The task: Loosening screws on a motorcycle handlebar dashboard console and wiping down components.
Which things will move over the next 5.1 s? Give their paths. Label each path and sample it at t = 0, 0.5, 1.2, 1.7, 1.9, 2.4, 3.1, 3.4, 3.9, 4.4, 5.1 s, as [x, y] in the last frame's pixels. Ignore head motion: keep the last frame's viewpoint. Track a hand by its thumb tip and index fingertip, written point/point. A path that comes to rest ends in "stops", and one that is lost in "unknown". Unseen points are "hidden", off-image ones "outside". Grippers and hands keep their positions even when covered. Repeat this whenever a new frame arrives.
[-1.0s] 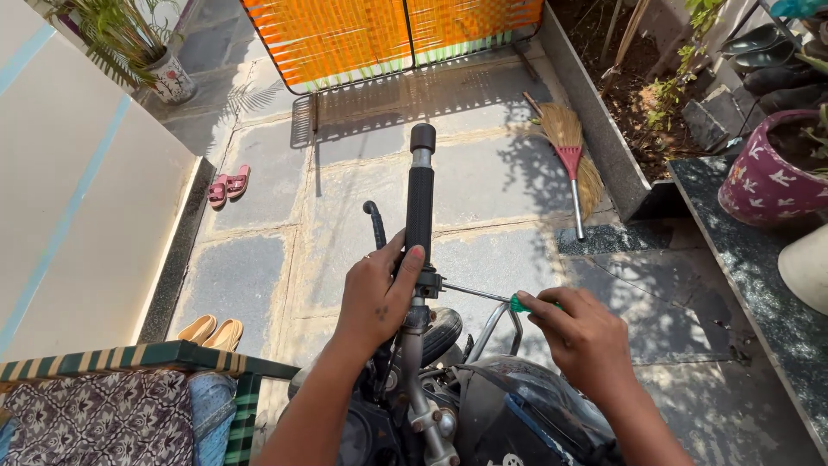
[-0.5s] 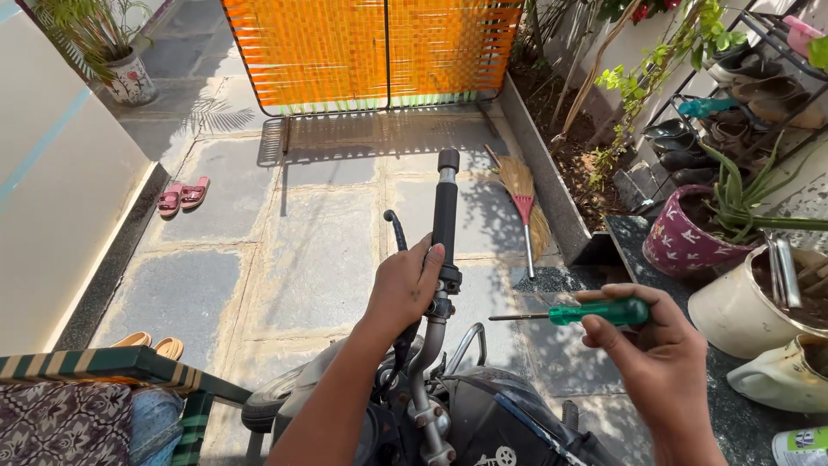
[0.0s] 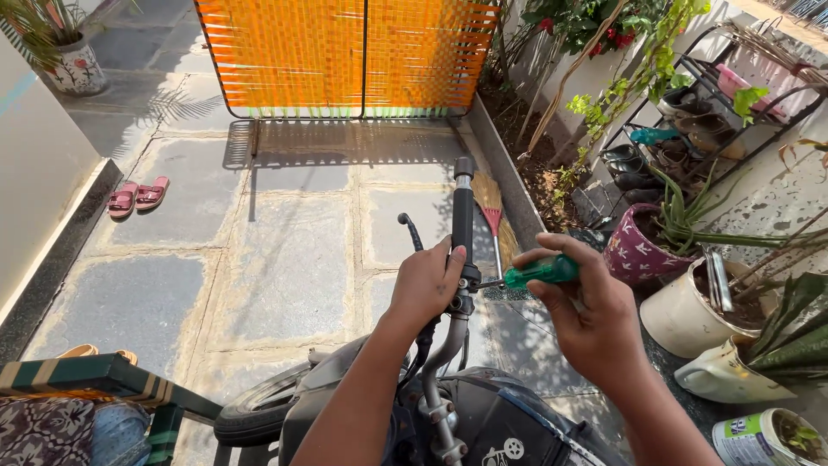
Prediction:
green-handled screwdriver: [520, 277] [487, 267] [459, 247] [465, 263] [467, 262] [491, 304] [440, 301] [440, 307] [432, 304] [449, 323] outside
left hand: [461, 248]/[455, 248] [455, 247]/[446, 252] [453, 246]/[442, 243] [451, 248]/[438, 238] [451, 249]/[438, 241] [446, 250]/[442, 253] [442, 253]/[442, 250] [443, 254]/[443, 243] [446, 252]/[445, 241] [446, 252]/[446, 242] [483, 272]/[446, 245]
right hand: [534, 283]/[546, 236] [499, 274]/[501, 224] [459, 248]/[465, 207] [446, 263]/[492, 239] [448, 260]/[496, 246] [496, 299]/[512, 285] [430, 300]/[451, 290] [435, 306]/[457, 295] [417, 308]/[446, 293] [441, 309]/[467, 316] outside

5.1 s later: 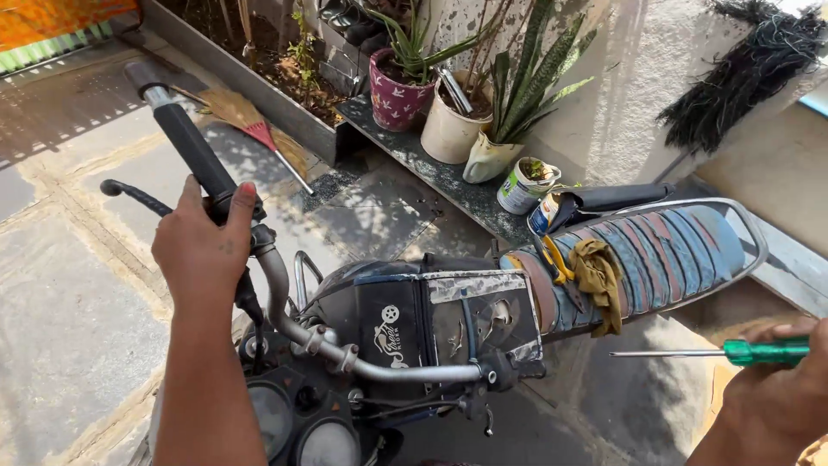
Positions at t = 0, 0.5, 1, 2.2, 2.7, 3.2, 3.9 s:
green-handled screwdriver: [731, 352] [731, 387] [725, 376] [589, 265] [580, 301] [570, 302] [574, 307]
olive-yellow cloth rag: [596, 278] [596, 278] [596, 278] [596, 278] [572, 264] [569, 272] [575, 272]
right hand: [812, 341]/[778, 350] [772, 361]/[759, 375] [734, 348]/[727, 354] [573, 251]/[581, 262] [528, 268]/[553, 252] [538, 264]/[543, 258] [544, 270]/[547, 255]

